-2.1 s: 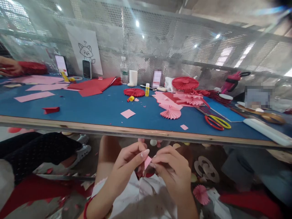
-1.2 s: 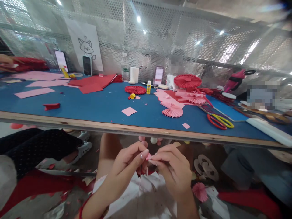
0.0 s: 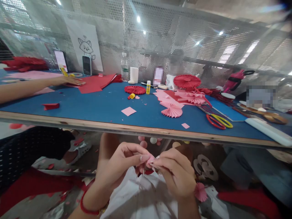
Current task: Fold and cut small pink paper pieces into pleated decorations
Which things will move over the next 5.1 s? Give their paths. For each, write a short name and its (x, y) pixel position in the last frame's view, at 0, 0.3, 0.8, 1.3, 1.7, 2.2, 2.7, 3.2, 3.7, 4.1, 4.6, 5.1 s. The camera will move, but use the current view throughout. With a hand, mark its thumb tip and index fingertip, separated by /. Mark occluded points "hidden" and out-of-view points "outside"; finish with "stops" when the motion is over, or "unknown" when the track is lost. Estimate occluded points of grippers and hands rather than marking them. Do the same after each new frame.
small folded pink paper piece: (151, 159) (149, 160) (149, 158) (146, 155) (146, 154) (145, 155) (148, 156) (148, 152) (148, 150) (146, 149) (142, 139) hidden
left hand: (150, 158)/(151, 160) (150, 155)/(149, 160) (150, 156)/(149, 159) (149, 157)/(150, 157) (148, 155)/(150, 157) (148, 157)/(147, 155) (151, 157)/(150, 157) (151, 152)/(149, 153) (150, 150)/(150, 153) (148, 148)/(146, 150) (142, 136)/(136, 139) (142, 129)/(141, 127)
right hand: (158, 162)/(152, 164) (154, 163)/(151, 164) (156, 160)/(150, 163) (149, 152)/(149, 158) (149, 154)/(148, 159) (148, 153)/(146, 159) (151, 156)/(148, 160) (151, 152)/(149, 154) (151, 153)/(148, 151) (149, 151)/(145, 150) (144, 142)/(140, 136) (161, 116)/(159, 118)

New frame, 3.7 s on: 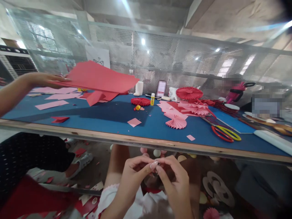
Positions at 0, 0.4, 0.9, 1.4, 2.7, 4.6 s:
small folded pink paper piece: (156, 162) (153, 161) (149, 150) hidden hidden hidden
large red paper sheet: (100, 79) (100, 79) (100, 79) (100, 79) (116, 102) hidden
left hand: (158, 162)/(157, 165) (156, 160)/(153, 162) (150, 147)/(143, 150) (149, 140)/(148, 138) (132, 120)/(133, 121) (95, 104)/(95, 104)
right hand: (159, 165)/(156, 163) (156, 163)/(152, 162) (151, 153)/(148, 147) (167, 128)/(166, 129) (131, 99)/(132, 96) unknown

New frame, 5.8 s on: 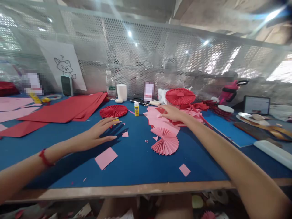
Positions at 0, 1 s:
left hand: (115, 136)/(121, 122) (128, 133)/(133, 130)
right hand: (161, 115)/(157, 109) (150, 97)/(151, 95)

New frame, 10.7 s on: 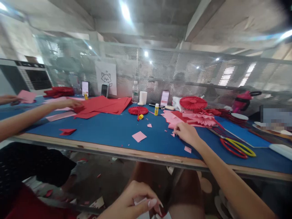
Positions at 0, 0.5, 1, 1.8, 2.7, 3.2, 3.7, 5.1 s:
small folded pink paper piece: (173, 134) (172, 134) (161, 134) hidden hidden hidden hidden hidden
large red paper sheet: (94, 105) (94, 105) (94, 105) (155, 129) (148, 86) (124, 97) (105, 106) (99, 108)
left hand: (155, 205)/(162, 210) (158, 144)/(161, 142) (162, 135)/(163, 133) unknown
right hand: (173, 130)/(175, 130) (170, 132)/(173, 136) (160, 133)/(161, 135) (165, 126)/(169, 121) (175, 113)/(177, 111) (170, 114)/(172, 114) (169, 114)/(171, 112) (161, 107)/(157, 103)

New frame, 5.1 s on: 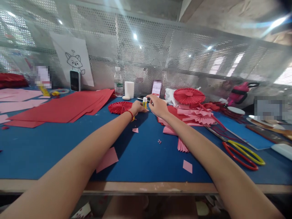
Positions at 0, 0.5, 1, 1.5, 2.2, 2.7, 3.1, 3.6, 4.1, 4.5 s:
yellow glue cap: hidden hidden hidden hidden hidden hidden hidden (126, 121) (134, 120) (134, 123)
right hand: (150, 104)/(145, 98) (149, 101)/(146, 98) (146, 106)/(147, 102) (154, 119)/(153, 117) (165, 127)/(165, 127) (167, 127)/(165, 125) (168, 127)/(166, 126) (166, 129)/(165, 128) (167, 127)/(166, 126) (167, 126)/(166, 126)

